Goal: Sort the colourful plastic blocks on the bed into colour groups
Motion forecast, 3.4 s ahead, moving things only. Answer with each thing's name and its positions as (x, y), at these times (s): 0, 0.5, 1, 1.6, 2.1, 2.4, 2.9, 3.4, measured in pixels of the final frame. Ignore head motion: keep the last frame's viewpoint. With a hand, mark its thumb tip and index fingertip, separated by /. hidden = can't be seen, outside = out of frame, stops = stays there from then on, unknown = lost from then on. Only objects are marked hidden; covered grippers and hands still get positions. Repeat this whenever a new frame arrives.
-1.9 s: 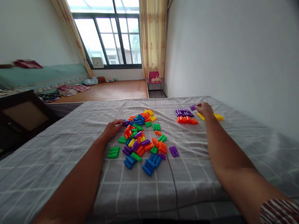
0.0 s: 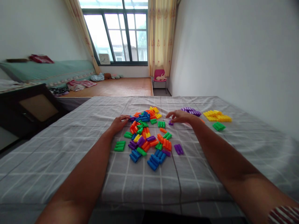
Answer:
purple plastic block: (171, 123) (175, 104) (177, 110) (178, 112) (178, 112) (178, 112) hidden hidden
purple plastic block: (132, 119) (132, 119) (132, 119) (131, 120) (157, 119) (167, 123) (177, 109) (179, 112)
right hand: (172, 122)/(167, 119) (178, 109)/(173, 104) (179, 112)/(176, 107) (133, 121)/(134, 119) (160, 123)/(153, 118) (168, 119)/(165, 117) (177, 113)/(173, 109) (180, 115)/(177, 112)

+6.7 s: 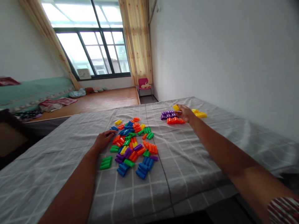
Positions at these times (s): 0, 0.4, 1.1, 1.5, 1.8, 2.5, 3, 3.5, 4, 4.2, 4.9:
yellow plastic block: (176, 108) (183, 109) (194, 112) stops
orange plastic block: (137, 128) (137, 128) (137, 128) (137, 128) (137, 128) (162, 119) (167, 121) stops
orange plastic block: hidden hidden hidden hidden hidden (139, 131) (139, 131) (139, 131) (140, 128) (152, 130) (169, 129)

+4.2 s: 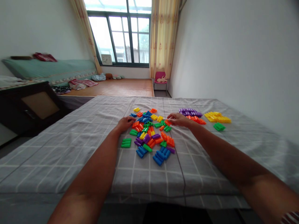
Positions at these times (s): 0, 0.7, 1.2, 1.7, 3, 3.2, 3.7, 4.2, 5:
orange plastic block: (168, 123) (186, 125) hidden hidden (183, 123) stops
orange plastic block: (153, 111) (153, 111) (153, 111) (153, 111) (184, 113) (183, 116) hidden hidden hidden
orange plastic block: (139, 128) (139, 128) (139, 128) (139, 128) (139, 128) (139, 128) (139, 128) (140, 129) (193, 126)
right hand: (168, 120)/(167, 120) (185, 127)/(183, 124) (173, 122)/(172, 120) (151, 114)/(151, 110) (184, 116)/(182, 112) (184, 118)/(182, 115) (160, 119)/(157, 116) (139, 132)/(132, 126) (193, 127)/(191, 126)

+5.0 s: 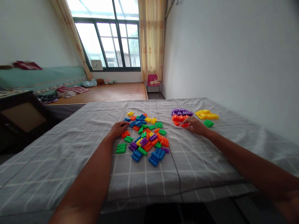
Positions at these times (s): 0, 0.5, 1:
right hand: (185, 126)/(183, 126) (183, 126)/(183, 125) (177, 122)/(177, 121)

